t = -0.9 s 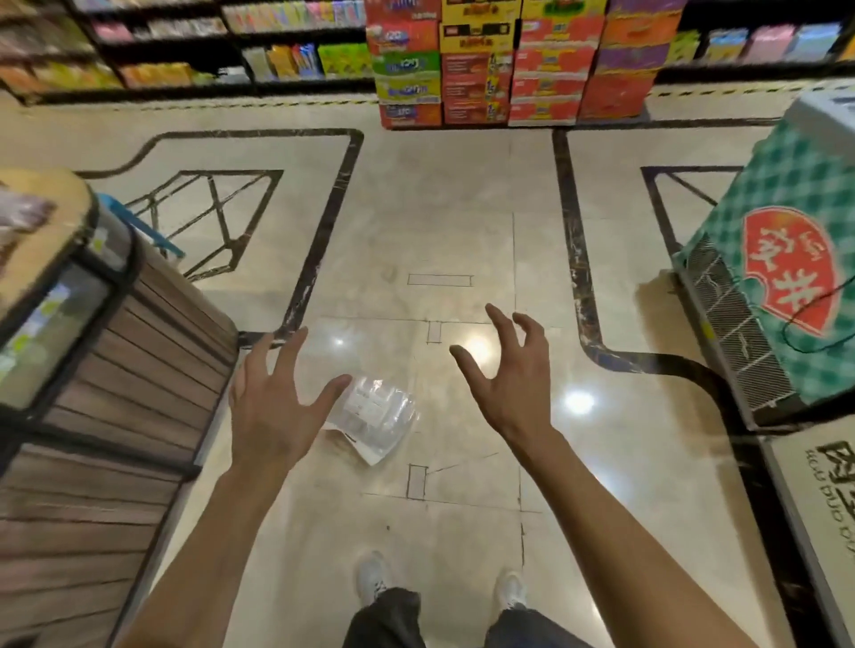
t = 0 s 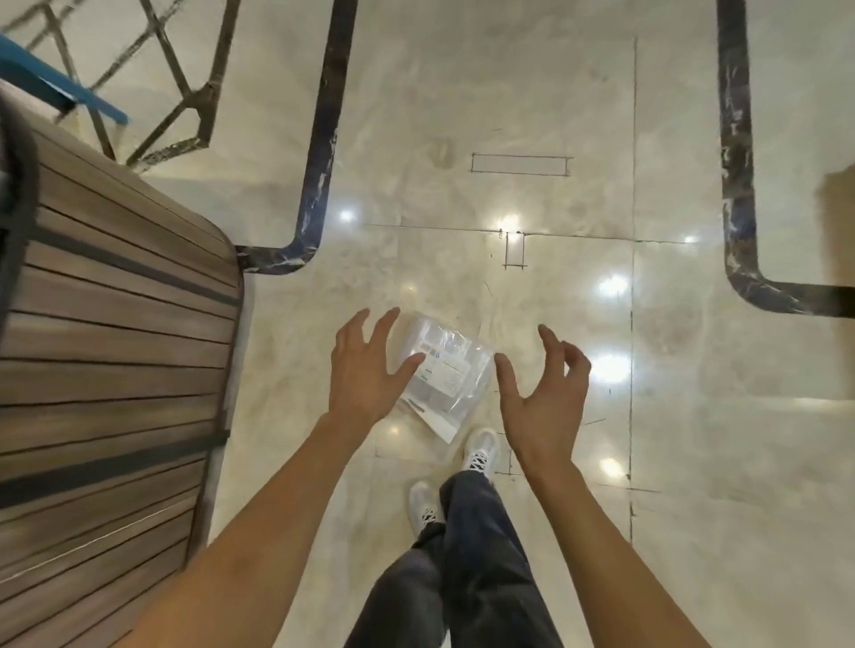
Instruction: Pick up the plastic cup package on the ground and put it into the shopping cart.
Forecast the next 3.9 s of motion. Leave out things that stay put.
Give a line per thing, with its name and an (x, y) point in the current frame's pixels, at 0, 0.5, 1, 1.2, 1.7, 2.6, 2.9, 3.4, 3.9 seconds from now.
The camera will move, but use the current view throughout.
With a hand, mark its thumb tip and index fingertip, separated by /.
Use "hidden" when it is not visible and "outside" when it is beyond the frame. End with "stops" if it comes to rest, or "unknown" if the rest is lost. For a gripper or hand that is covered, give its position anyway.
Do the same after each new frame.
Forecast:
clear plastic cup package: (445, 375) (443, 378) (452, 375) (463, 372) (652, 457) hidden hidden hidden hidden
left hand: (418, 352)/(390, 310) (429, 347)/(415, 317) (438, 365)/(423, 326) (450, 362)/(427, 316) (720, 530)/(686, 308) unknown
right hand: (505, 353)/(544, 326) (451, 357)/(477, 341) (446, 369)/(479, 341) (463, 359)/(503, 327) (837, 598)/outside unknown

